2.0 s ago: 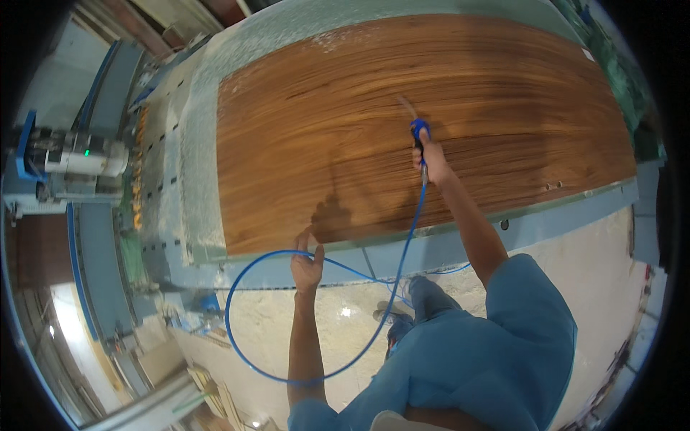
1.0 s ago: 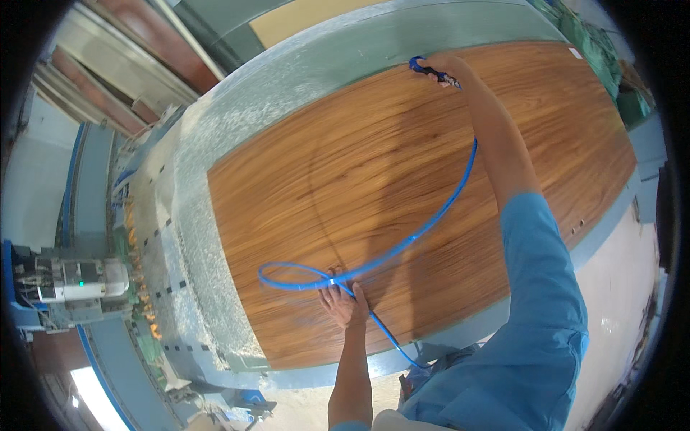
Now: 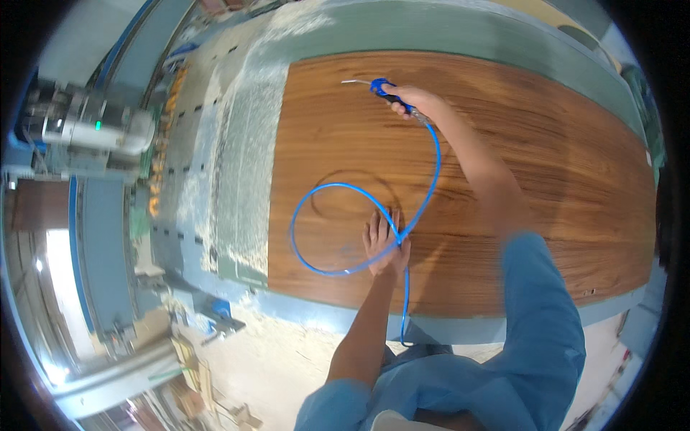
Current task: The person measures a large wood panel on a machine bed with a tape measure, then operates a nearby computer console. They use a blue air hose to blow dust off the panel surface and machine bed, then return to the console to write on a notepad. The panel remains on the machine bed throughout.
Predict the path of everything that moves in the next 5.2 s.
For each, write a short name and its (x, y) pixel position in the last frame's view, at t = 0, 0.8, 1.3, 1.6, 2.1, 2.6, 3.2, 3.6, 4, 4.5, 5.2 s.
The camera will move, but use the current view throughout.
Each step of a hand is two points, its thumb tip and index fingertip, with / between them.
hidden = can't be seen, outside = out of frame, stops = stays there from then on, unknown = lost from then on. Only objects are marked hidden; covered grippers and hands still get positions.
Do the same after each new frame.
blue air blow gun: (383, 89) (275, 317) (266, 256) (261, 210) (273, 126) (271, 245) (279, 166) (261, 127) (308, 66) (371, 151) (566, 371)
blue air hose: (345, 272) (351, 347) (320, 305) (298, 264) (297, 265) (303, 274) (299, 273) (288, 279) (277, 260) (295, 290) (414, 429)
left hand: (406, 235)/(394, 210) (393, 337)/(397, 326) (351, 296)/(348, 281) (332, 256)/(326, 235) (331, 256)/(328, 237) (334, 258)/(330, 239) (332, 257)/(327, 237) (329, 259)/(325, 238) (328, 259)/(324, 240) (312, 251)/(302, 235) (384, 343)/(383, 329)
right hand: (385, 82)/(392, 98) (281, 328)/(288, 311) (276, 266)/(280, 258) (272, 215)/(277, 213) (282, 129)/(286, 127) (280, 249)/(269, 234) (279, 181)/(288, 164) (261, 139)/(271, 126) (301, 75)/(318, 70) (373, 140)/(388, 156) (573, 372)/(564, 376)

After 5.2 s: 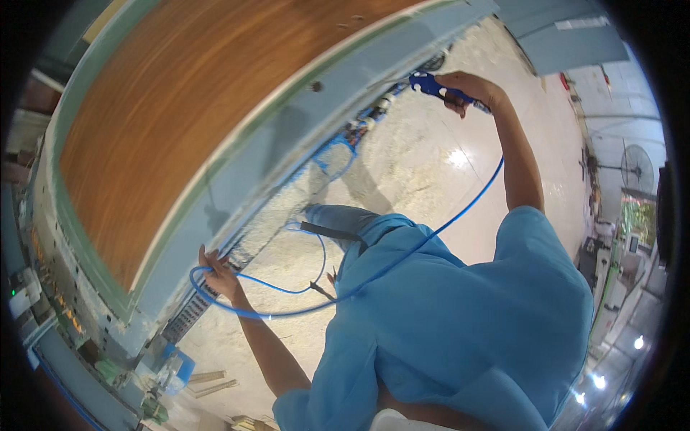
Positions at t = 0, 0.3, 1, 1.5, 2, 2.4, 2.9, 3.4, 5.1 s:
blue air blow gun: (428, 85) (527, 157) (531, 185) (543, 121) (539, 62) (510, 17) outside outside outside
blue air hose: (307, 310) (376, 274) (454, 163) (496, 99) (502, 71) (533, 62) outside outside outside
left hand: (208, 255)/(203, 246) (309, 291)/(307, 288) (382, 253)/(379, 251) (454, 161)/(448, 166) (446, 79)/(444, 87) outside/(453, 4) outside outside outside
right hand: (436, 75)/(440, 94) (530, 152)/(522, 160) (539, 180)/(528, 181) (548, 120)/(540, 124) (543, 62)/(538, 70) (513, 16)/(510, 24) outside outside outside

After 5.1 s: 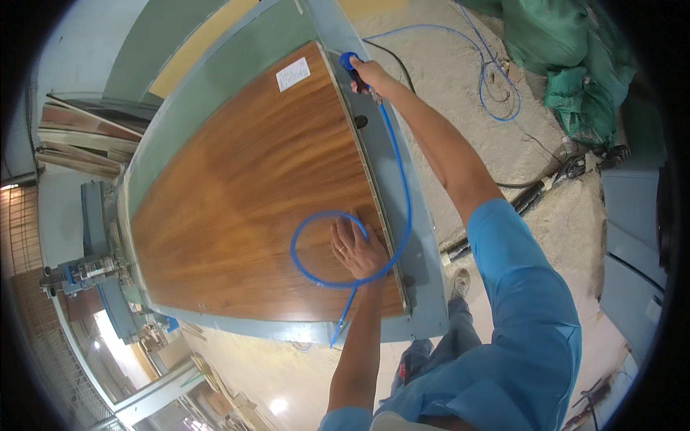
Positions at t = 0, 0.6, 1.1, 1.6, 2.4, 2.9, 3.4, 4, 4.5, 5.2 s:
blue air blow gun: (351, 65) (431, 237) (396, 353) (297, 340) (272, 194) (163, 186) (157, 162) (184, 138) (184, 154) (145, 246)
blue air hose: (337, 286) (399, 315) (373, 411) outside (198, 313) (192, 285) (182, 264) (171, 236) (159, 220) (173, 285)
left hand: (367, 226)/(351, 211) (374, 216)/(361, 204) (322, 371)/(325, 364) outside/(244, 425) (184, 352)/(182, 346) (181, 276)/(175, 267) (181, 266)/(174, 259) (182, 267)/(175, 260) (185, 268)/(176, 259) (174, 279)/(169, 277)
right hand: (352, 57)/(355, 76) (434, 237)/(447, 258) (396, 355)/(402, 359) (292, 342)/(302, 344) (265, 186)/(267, 198) (161, 189)/(171, 193) (161, 170)/(164, 164) (186, 148)/(194, 142) (183, 154)/(188, 161) (144, 247)/(149, 249)

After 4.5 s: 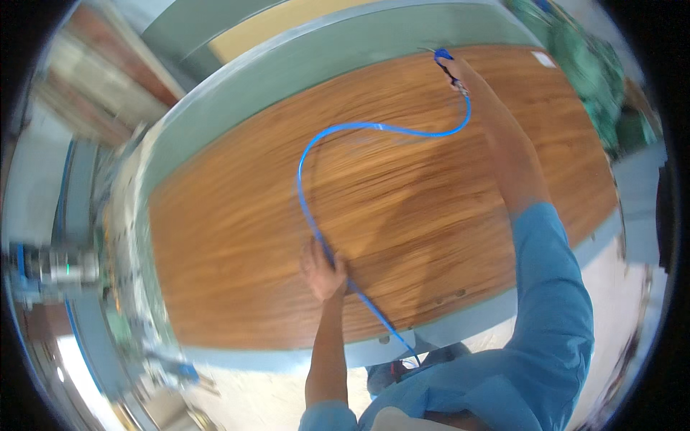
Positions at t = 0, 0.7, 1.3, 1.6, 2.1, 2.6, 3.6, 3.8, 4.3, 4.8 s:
blue air blow gun: (443, 58) (231, 208) (179, 361) (166, 333) (152, 287) (144, 246) (153, 200) (166, 182) (146, 212) (148, 191)
blue air hose: (307, 149) (277, 300) (242, 364) (243, 358) (247, 356) (243, 349) (241, 350) (230, 337) (206, 325) (212, 324)
left hand: (339, 255)/(315, 239) (273, 290)/(258, 286) (217, 305)/(205, 301) (215, 305)/(204, 303) (214, 306)/(204, 304) (217, 308)/(204, 305) stops
right hand: (438, 59)/(442, 69) (231, 207)/(243, 215) (178, 362)/(184, 355) (180, 354)/(179, 351) (165, 305)/(163, 301) (151, 251)/(153, 246) (151, 207)/(159, 197) (160, 178)/(166, 186) (141, 208)/(149, 213) (144, 196)/(151, 185)

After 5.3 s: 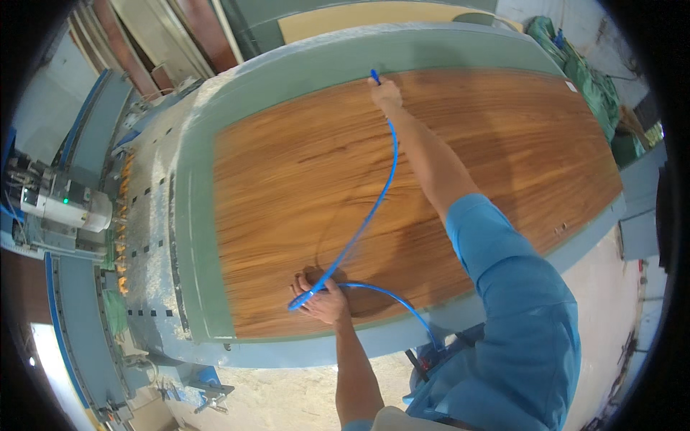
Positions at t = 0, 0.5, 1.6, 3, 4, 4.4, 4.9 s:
blue air blow gun: (375, 77) (495, 148) (618, 207) (565, 219) (578, 221) (573, 228) (600, 234)
blue air hose: (332, 269) (424, 330) (580, 279) (552, 370) (550, 368) (557, 369) (557, 357)
left hand: (324, 275)/(300, 276) (335, 277)/(314, 267) (535, 222)/(535, 202) (519, 319)/(517, 304) (505, 336)/(505, 322) (515, 332)/(515, 320) (514, 325)/(510, 314)
right hand: (371, 79)/(377, 81) (496, 142)/(499, 160) (617, 212)/(613, 215) (568, 226)/(567, 225) (582, 218)/(579, 225) (578, 221)/(575, 236) (604, 233)/(598, 242)

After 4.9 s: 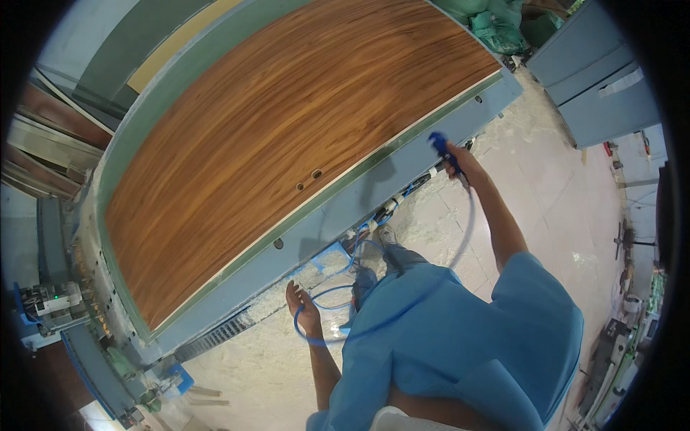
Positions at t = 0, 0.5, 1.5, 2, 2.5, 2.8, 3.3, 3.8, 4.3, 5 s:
blue air blow gun: (440, 145) (361, 97) (153, 194) (140, 320) (127, 295) (115, 243) (198, 86) (417, 47) (513, 139) (509, 286)
blue air hose: (372, 329) (340, 313) (259, 275) (233, 280) (238, 283) (242, 288) (225, 266) (256, 241) (416, 312) (466, 332)
left hand: (303, 292)/(292, 281) (261, 236)/(249, 226) (205, 228)/(191, 223) unknown
right hand: (448, 141)/(442, 157) (367, 90)/(365, 106) (151, 191)/(159, 200) (143, 313)/(144, 311) (133, 290)/(129, 288) (124, 239)/(121, 235) (206, 93)/(209, 88) (405, 54)/(416, 60) (517, 143)/(509, 151) (509, 283)/(515, 293)

